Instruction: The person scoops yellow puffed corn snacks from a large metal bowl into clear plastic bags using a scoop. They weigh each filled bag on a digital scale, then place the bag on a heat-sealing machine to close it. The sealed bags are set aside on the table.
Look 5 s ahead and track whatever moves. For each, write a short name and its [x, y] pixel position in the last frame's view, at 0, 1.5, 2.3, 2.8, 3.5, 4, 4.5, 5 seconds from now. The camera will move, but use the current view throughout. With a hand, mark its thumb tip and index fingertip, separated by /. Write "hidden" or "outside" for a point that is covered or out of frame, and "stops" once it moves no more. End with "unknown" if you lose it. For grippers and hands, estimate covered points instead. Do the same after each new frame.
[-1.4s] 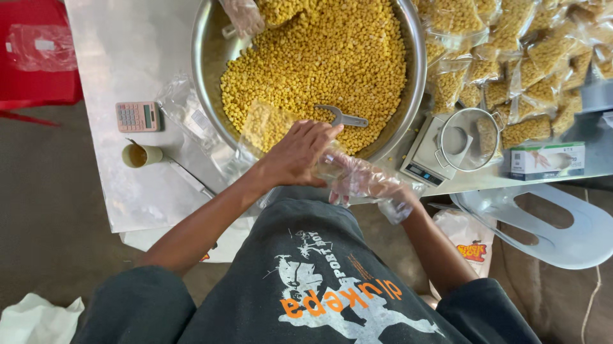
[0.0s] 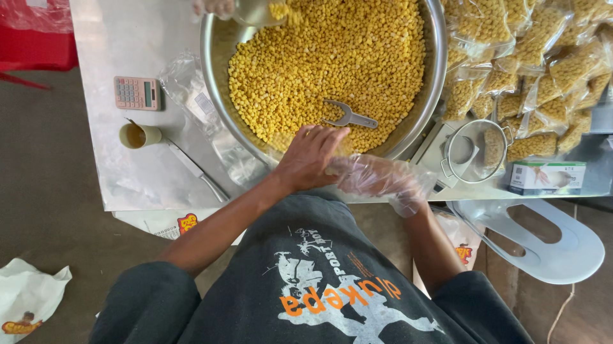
gray plastic scoop: [347, 115] [351, 105] [375, 99] [387, 106] [361, 114] [376, 111] [384, 105] [388, 112]
clear plastic bag: [305, 151] [302, 118] [312, 111] [312, 103] [288, 123] [309, 114] [320, 111] [321, 111]
left hand: [345, 177]/[346, 127] [309, 141]/[299, 89] [346, 132]/[335, 74] [332, 119]/[304, 67] [310, 141]/[295, 89] [340, 139]/[335, 87] [336, 130]/[325, 81] [334, 128]/[315, 79]
right hand: [343, 187]/[333, 175] [367, 122]/[367, 99] [401, 88]/[400, 88] [400, 99]/[402, 98] [375, 130]/[374, 107] [400, 118]/[399, 96] [407, 118]/[417, 94] [409, 133]/[412, 106]

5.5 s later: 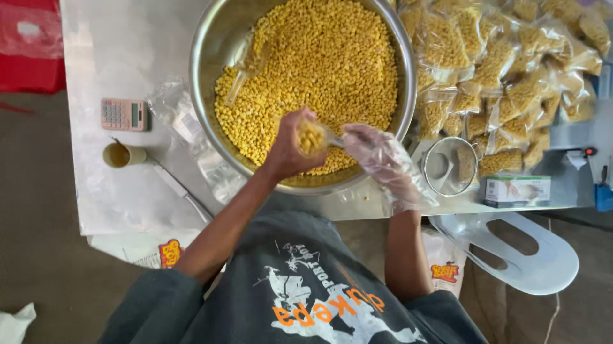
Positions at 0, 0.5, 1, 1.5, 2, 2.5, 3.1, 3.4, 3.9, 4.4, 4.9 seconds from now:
gray plastic scoop: [331, 138] [318, 130] stops
clear plastic bag: [309, 140] [447, 161] [452, 157] [296, 101] [280, 115] [332, 135] [456, 169] [447, 172] stops
left hand: [325, 152]/[306, 110] [343, 183]/[338, 138] [340, 171]/[337, 166] [307, 118]/[293, 98] [256, 106]/[267, 103] [323, 127]/[339, 130] [349, 162]/[352, 172] [325, 166]/[328, 174] [306, 165]/[309, 170] [296, 166]/[299, 171] [313, 166]/[315, 172]
right hand: [346, 142]/[345, 132] [463, 185]/[452, 173] [450, 180]/[452, 177] [353, 132]/[340, 128] [318, 110]/[314, 109] [339, 149]/[338, 139] [462, 182]/[458, 174] [434, 194]/[428, 190] [397, 201]/[395, 202] [422, 198]/[426, 200] [452, 176]/[452, 174]

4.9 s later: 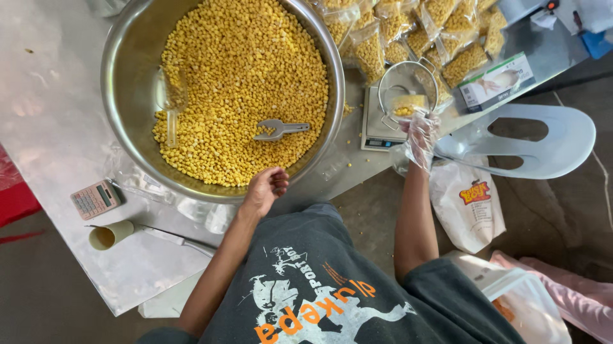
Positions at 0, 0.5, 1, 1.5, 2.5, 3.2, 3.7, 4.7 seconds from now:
clear plastic bag: [407, 107] [273, 124] [218, 143] [216, 145] [407, 110] [403, 110] [403, 110] [336, 111]
left hand: [275, 167]/[281, 172] [251, 121]/[258, 117] [204, 144]/[205, 137] [194, 153]/[200, 147] [290, 164]/[295, 167] [273, 177]/[277, 178] [262, 181]/[267, 183] [290, 144]/[307, 146]
right hand: [413, 111]/[413, 109] [320, 137]/[325, 122] [245, 151]/[246, 140] [258, 146]/[267, 125] [410, 122]/[402, 118] [358, 168]/[355, 164] [364, 165]/[359, 166] [374, 127]/[370, 123]

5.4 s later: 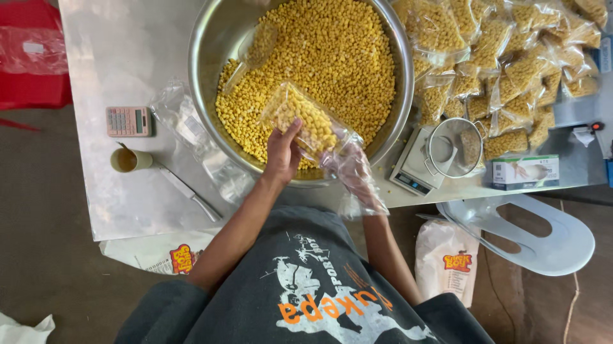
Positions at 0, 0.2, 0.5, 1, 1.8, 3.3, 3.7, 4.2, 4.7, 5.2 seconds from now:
clear plastic bag: [305, 120] [295, 125] [282, 133] [308, 153] [326, 158] [285, 166] [301, 148] [324, 162] [334, 160] [330, 159]
left hand: [295, 119]/[294, 112] [278, 118]/[284, 114] [264, 132]/[274, 133] [292, 150]/[295, 160] [320, 154]/[320, 136] [288, 161]/[281, 159] [294, 144]/[290, 136] [332, 155]/[327, 143] [336, 156]/[329, 146] [334, 163]/[328, 155]
right hand: [339, 145]/[332, 132] [324, 144]/[327, 132] [319, 149]/[326, 118] [348, 147]/[337, 143] [375, 141]/[371, 130] [328, 137]/[329, 134] [328, 145]/[327, 134] [338, 149]/[340, 144] [343, 154]/[346, 147] [344, 156]/[344, 152]

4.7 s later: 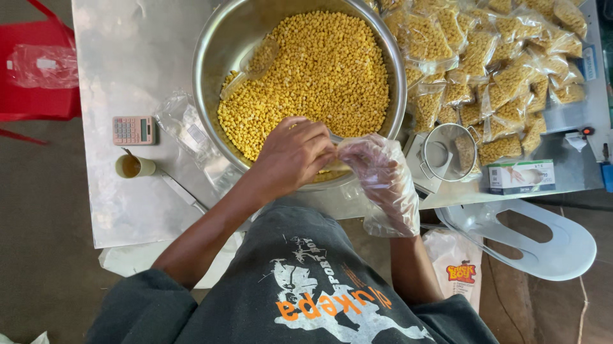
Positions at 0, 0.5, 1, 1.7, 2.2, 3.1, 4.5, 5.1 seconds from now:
clear plastic bag: [331, 162] [328, 162] [326, 165] [338, 180] [322, 182] hidden hidden hidden
clear plastic bag: hidden hidden hidden hidden hidden hidden [320, 130] [315, 145]
left hand: [334, 158]/[327, 149] [331, 166]/[326, 158] [328, 165]/[329, 158] [326, 179]/[326, 172] [300, 156]/[291, 149] [233, 201]/[226, 205] [274, 173]/[278, 168] [289, 154]/[290, 158]
right hand: [340, 157]/[343, 150] [341, 159]/[341, 154] [343, 163]/[343, 157] [355, 178]/[364, 170] [324, 184]/[324, 168] [332, 169]/[327, 169] [347, 125]/[353, 124] [343, 144]/[366, 133]

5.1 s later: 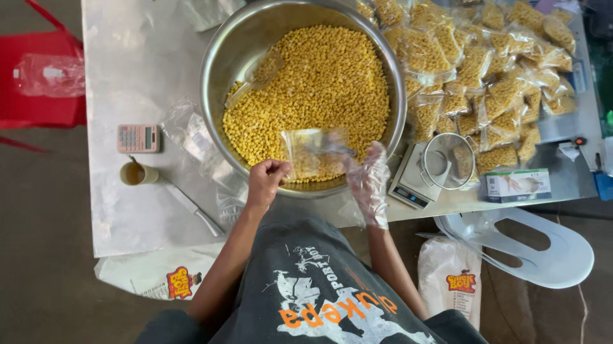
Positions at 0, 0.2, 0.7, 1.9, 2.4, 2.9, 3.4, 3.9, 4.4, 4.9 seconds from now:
gray plastic scoop: [328, 146] [328, 146] [328, 146] [328, 146] [328, 146] [327, 150] [319, 146] [302, 136] [334, 117] [342, 102]
clear plastic bag: [315, 155] [293, 147] [287, 174] [287, 172] [288, 166] [285, 164] [256, 171] [269, 159] [285, 136] [305, 130]
left hand: [290, 164]/[291, 167] [310, 179]/[303, 180] [312, 188]/[306, 190] [316, 198]/[307, 196] [313, 196]/[317, 151] [291, 179]/[281, 145] [268, 186]/[248, 153] [278, 174]/[260, 138] [316, 155]/[303, 109] [322, 149]/[310, 103]
right hand: [343, 154]/[366, 143] [307, 170]/[307, 172] [312, 195]/[310, 200] [315, 213]/[309, 180] [321, 198]/[307, 175] [335, 153]/[338, 149] [329, 145]/[327, 139] [318, 147]/[314, 132] [356, 112]/[350, 102] [363, 106]/[358, 90]

